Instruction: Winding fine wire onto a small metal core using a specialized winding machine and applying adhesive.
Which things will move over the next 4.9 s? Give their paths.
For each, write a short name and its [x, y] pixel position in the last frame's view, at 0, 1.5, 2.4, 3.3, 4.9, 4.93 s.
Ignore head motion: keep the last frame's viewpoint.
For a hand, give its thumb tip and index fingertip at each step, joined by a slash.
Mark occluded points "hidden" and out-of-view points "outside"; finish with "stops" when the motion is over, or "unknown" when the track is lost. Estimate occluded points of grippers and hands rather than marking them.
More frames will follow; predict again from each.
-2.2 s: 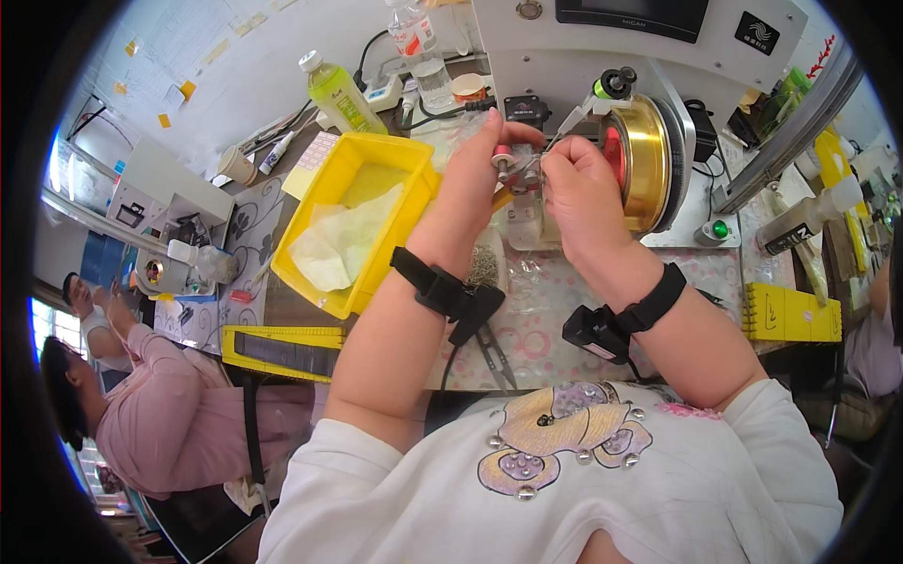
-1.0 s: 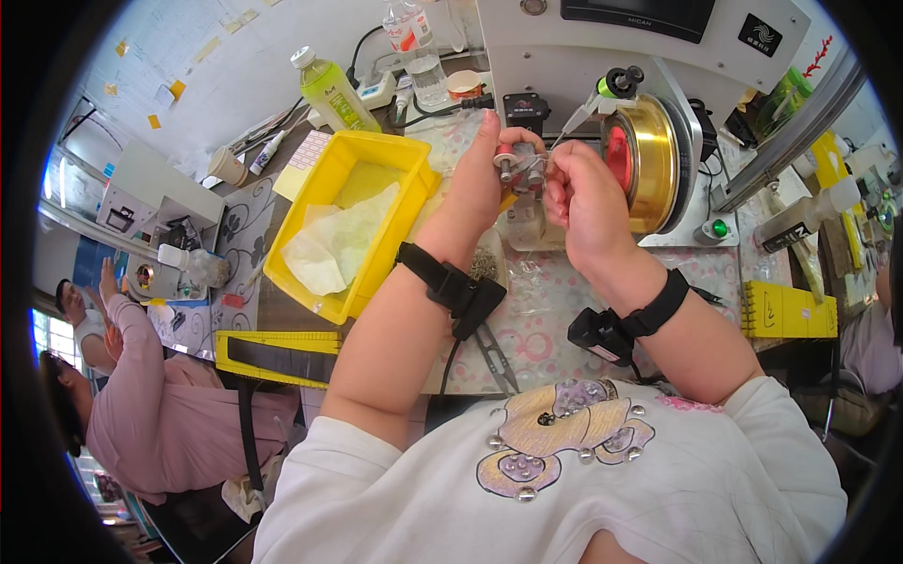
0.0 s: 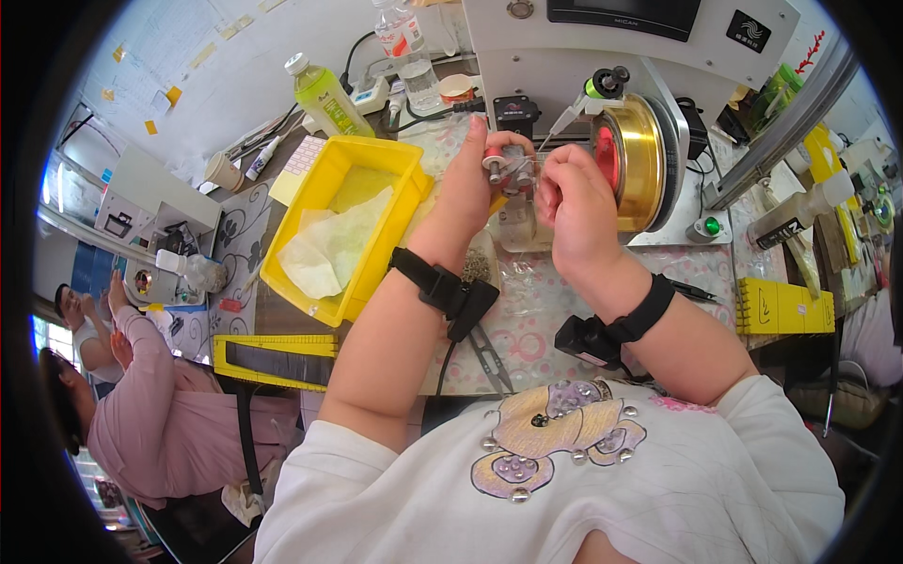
thin clear line strand: [533, 161] [660, 302] [662, 296] [757, 155] hidden hidden
left hand: [469, 113]/[530, 146] [659, 355]/[669, 308] [631, 305]/[628, 267] [665, 328]/[658, 306] [639, 309]/[645, 283] [640, 310]/[647, 284]
right hand: [547, 164]/[545, 171] [656, 322]/[668, 284] [692, 303]/[698, 295] unknown

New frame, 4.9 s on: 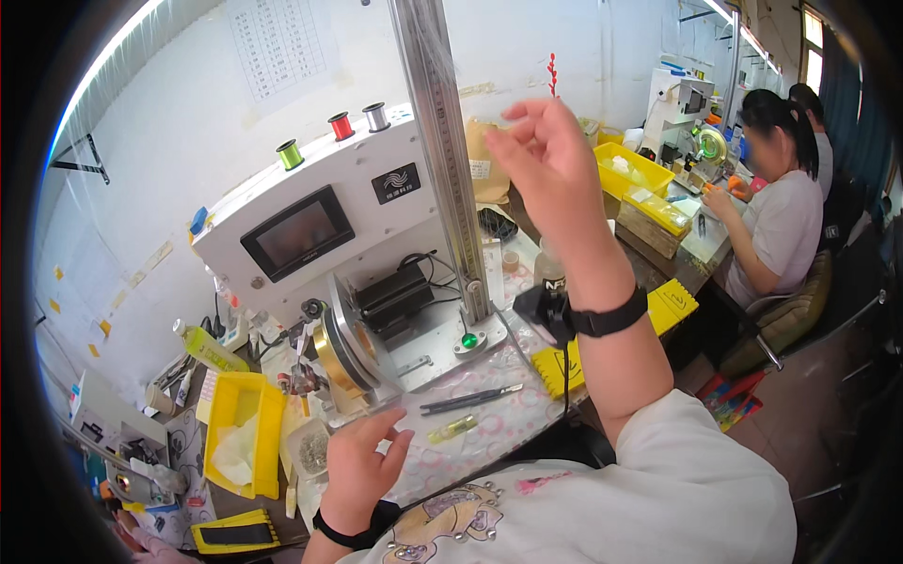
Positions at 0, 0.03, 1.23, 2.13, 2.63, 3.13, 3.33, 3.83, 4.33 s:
thin clear line strand: hidden hidden [429, 111] [480, 323] [459, 398] [442, 460] [425, 452] [406, 439] [411, 437]
left hand: [406, 436]/[399, 418] [407, 436]/[400, 418] [414, 195]/[432, 201] [468, 405]/[472, 401] outside [424, 480]/[422, 476] [412, 470]/[413, 463] [403, 454]/[399, 452] [395, 447]/[391, 442]
right hand: [486, 135]/[506, 124] [483, 121]/[507, 109] [437, 61]/[424, 80] [465, 204]/[444, 171] [516, 440]/[514, 425] [445, 498]/[397, 408] [396, 500]/[361, 423] [408, 453]/[412, 437] [420, 437]/[430, 432]

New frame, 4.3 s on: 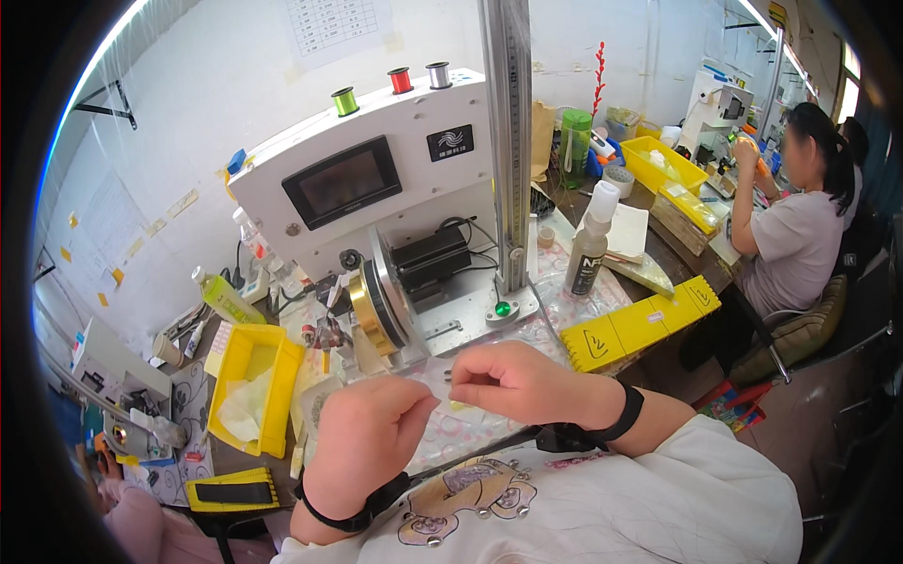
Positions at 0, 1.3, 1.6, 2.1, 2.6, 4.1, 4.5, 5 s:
thin clear line strand: [444, 398] [433, 386] [434, 377] [433, 367] [428, 372] hidden hidden hidden
left hand: [427, 407]/[422, 401] [415, 390]/[412, 389] [416, 384]/[412, 383] [411, 381]/[407, 379] [417, 382]/[413, 379] [368, 315]/[367, 307] stops
right hand: [454, 398]/[463, 394] [441, 388]/[432, 384] [448, 376]/[449, 381] [452, 363]/[447, 360] [435, 376]/[434, 374] [393, 309]/[387, 310] stops

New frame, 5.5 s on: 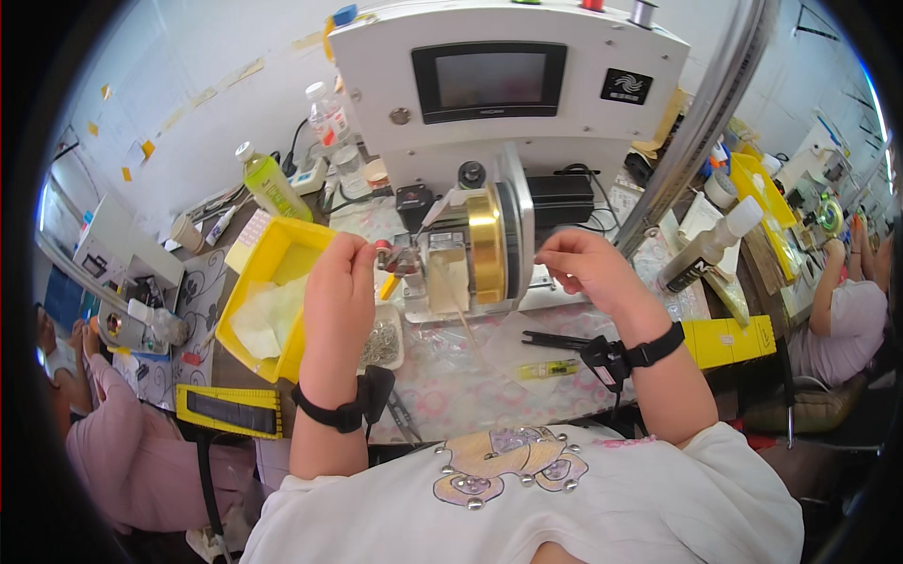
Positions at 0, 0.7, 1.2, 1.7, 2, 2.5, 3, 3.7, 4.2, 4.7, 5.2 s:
thin clear line strand: [437, 254] [446, 249] [447, 252] [547, 249] [550, 250] [548, 248] [545, 248] [569, 241] hidden hidden hidden
left hand: [369, 249]/[366, 258] [374, 243]/[372, 252] [380, 247]/[386, 262] [352, 248]/[362, 255] [347, 247]/[356, 255] [347, 246]/[352, 260] [350, 245]/[355, 258] [353, 243]/[360, 256] [361, 245]/[373, 245] [409, 228]/[411, 229] [418, 234]/[416, 238]
right hand: [538, 257]/[538, 264] [549, 244]/[554, 250] [564, 243]/[566, 247] [656, 244]/[655, 251] [649, 232]/[651, 238] [653, 228]/[655, 235] [649, 227]/[649, 230] [693, 302]/[695, 307] [718, 393]/[729, 375] [454, 227]/[468, 186] [450, 200]/[472, 170]

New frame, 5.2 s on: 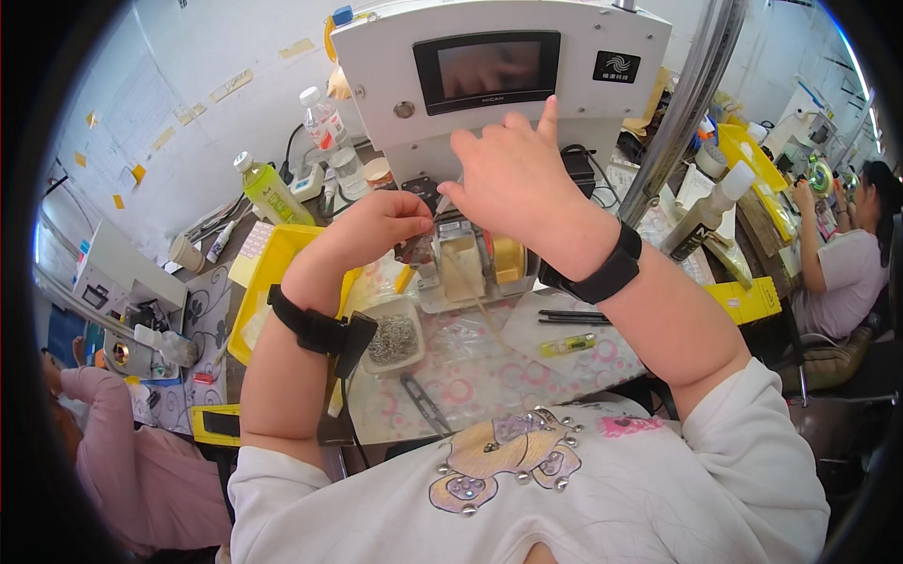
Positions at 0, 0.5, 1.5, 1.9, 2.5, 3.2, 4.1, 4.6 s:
thin clear line strand: hidden hidden hidden [428, 297] [445, 339] [439, 237] [429, 269] [433, 275]
left hand: [428, 225]/[425, 230] [418, 227]/[414, 222] [427, 225]/[427, 230] [421, 340]/[416, 338] [466, 403]/[465, 398] [432, 229]/[446, 240] [415, 307]/[421, 309] [428, 309]/[437, 311]
right hand: [458, 188]/[476, 157] [454, 191]/[452, 95] [451, 164]/[449, 111] [468, 285]/[472, 243] [434, 268]/[430, 279] [440, 248]/[432, 254] [512, 353]/[495, 340] [523, 343]/[494, 327]

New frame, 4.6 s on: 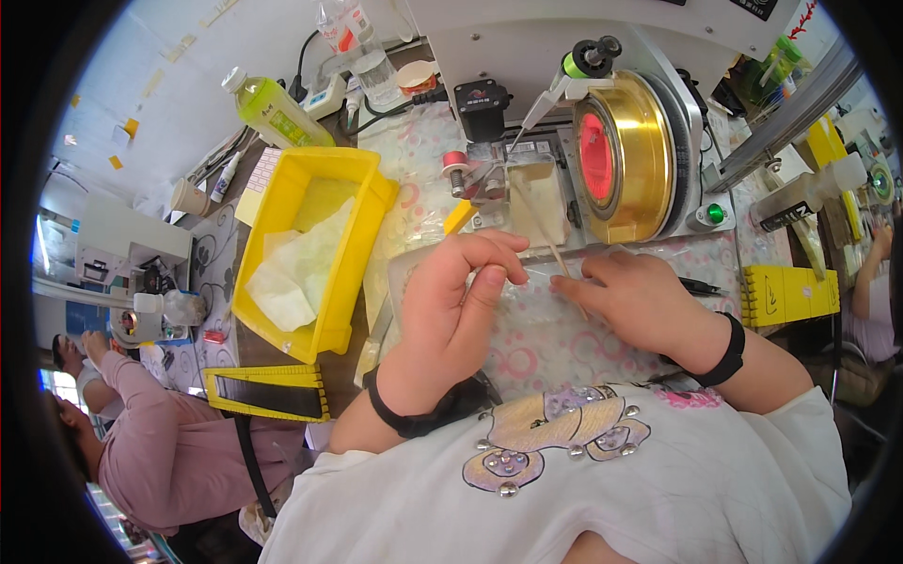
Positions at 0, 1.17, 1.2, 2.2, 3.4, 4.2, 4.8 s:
wooden glue swab stick: [546, 240] [568, 228] [567, 227] [551, 246] stops
thin clear line strand: [505, 219] [502, 220] [501, 220] [508, 217] [505, 204] [463, 173] [463, 174]
left hand: [497, 269]/[509, 271] [501, 271]/[511, 271] [501, 271]/[511, 271] [508, 268]/[514, 265] [500, 246]/[509, 244] [405, 135]/[411, 149] [404, 152]/[411, 168]
right hand: [599, 305]/[566, 283] [612, 342]/[610, 307] [612, 341]/[611, 306] [706, 264]/[709, 210] [694, 337]/[703, 291] [695, 336]/[699, 300] [695, 337]/[696, 307]

